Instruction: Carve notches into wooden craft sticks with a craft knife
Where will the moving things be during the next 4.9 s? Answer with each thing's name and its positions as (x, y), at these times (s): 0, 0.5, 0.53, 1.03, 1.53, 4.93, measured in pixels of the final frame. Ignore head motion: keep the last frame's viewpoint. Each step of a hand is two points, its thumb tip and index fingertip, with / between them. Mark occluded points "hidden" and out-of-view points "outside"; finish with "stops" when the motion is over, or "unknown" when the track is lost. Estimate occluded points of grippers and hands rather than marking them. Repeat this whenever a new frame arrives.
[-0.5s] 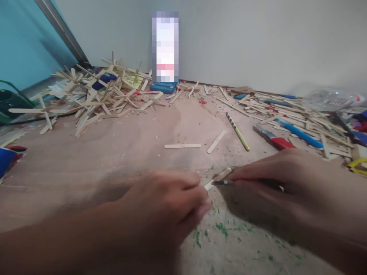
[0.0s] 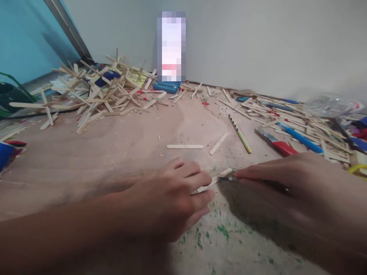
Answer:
craft knife with olive handle: (224, 182) (217, 179) (216, 179) (220, 183) (220, 187) hidden
wooden craft stick: (213, 181) (201, 183) (200, 184) (202, 187) (204, 190) (203, 190)
left hand: (211, 206)/(210, 200) (203, 195)/(214, 187) (205, 194)/(213, 180) (212, 202)/(210, 170) (213, 212)/(208, 175) (213, 219)/(210, 175)

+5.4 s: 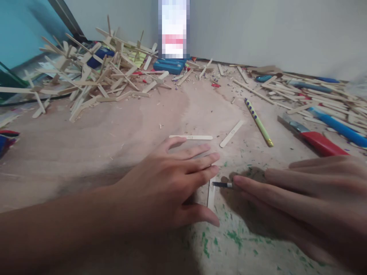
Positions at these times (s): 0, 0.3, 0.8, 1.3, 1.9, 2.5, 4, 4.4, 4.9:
craft knife with olive handle: hidden hidden (232, 182) (232, 181) (232, 181) (236, 175) (235, 165) stops
wooden craft stick: (212, 188) (212, 188) (213, 188) (212, 187) (213, 188) (210, 189) (209, 171) stops
left hand: (225, 225)/(222, 171) (222, 222)/(219, 169) (222, 224)/(220, 169) (222, 225)/(219, 169) (220, 223)/(220, 168) (230, 227)/(218, 169) (210, 185)/(213, 152) (211, 185)/(215, 152) (212, 187)/(213, 148)

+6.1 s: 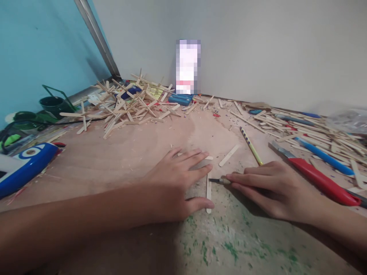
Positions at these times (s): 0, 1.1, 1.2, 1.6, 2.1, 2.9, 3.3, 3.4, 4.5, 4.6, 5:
craft knife with olive handle: (227, 181) (228, 188) (228, 188) (228, 188) (228, 186) (229, 184) (229, 185) (229, 185) (244, 156) (245, 149) (263, 148)
right hand: (233, 186)/(216, 181) (233, 194)/(248, 216) (233, 195)/(249, 216) (236, 196)/(253, 220) (236, 187)/(218, 184) (233, 186)/(219, 186) (234, 188)/(219, 184) (233, 189)/(218, 184) (241, 157)/(238, 156) (244, 151)/(241, 149) (260, 141)/(248, 137)

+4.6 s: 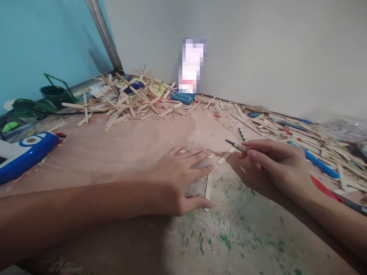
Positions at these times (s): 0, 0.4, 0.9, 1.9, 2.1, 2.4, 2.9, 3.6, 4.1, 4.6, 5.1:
craft knife with olive handle: (243, 149) (260, 149) (274, 167) (241, 167) (241, 168) (242, 168) (243, 170) (243, 168) (247, 172) (245, 172) (239, 169)
left hand: (213, 206)/(214, 167) (214, 205)/(212, 165) (216, 201)/(212, 165) (212, 201)/(212, 165) (211, 200)/(211, 165) (211, 201)/(211, 166) (211, 200)/(211, 165) (211, 200)/(212, 165) (212, 199)/(211, 165) (211, 200)/(212, 166) (210, 196)/(211, 166)
right hand: (242, 151)/(239, 149) (257, 142)/(246, 138) (243, 153)/(237, 158) (217, 165)/(219, 173) (216, 167)/(220, 174) (218, 167)/(222, 176) (218, 169)/(221, 177) (218, 168)/(220, 174) (218, 173)/(216, 174) (216, 171)/(215, 177) (215, 165)/(222, 180)

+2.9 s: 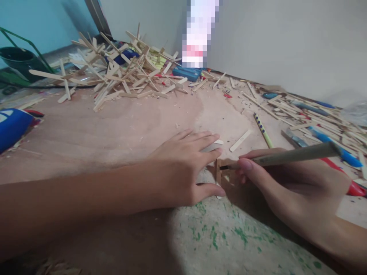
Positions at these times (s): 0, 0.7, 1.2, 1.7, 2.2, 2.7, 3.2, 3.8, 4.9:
craft knife with olive handle: (273, 159) (274, 157) (275, 162) (276, 162) (274, 159) (283, 161) (267, 164) (269, 164) (252, 170)
right hand: (237, 158)/(241, 167) (238, 156)/(240, 163) (236, 162)/(232, 162) (235, 161)/(234, 167) (238, 152)/(247, 172) (240, 153)/(255, 167) (260, 158)/(254, 166) (249, 163)/(244, 182) (262, 170)/(246, 181)

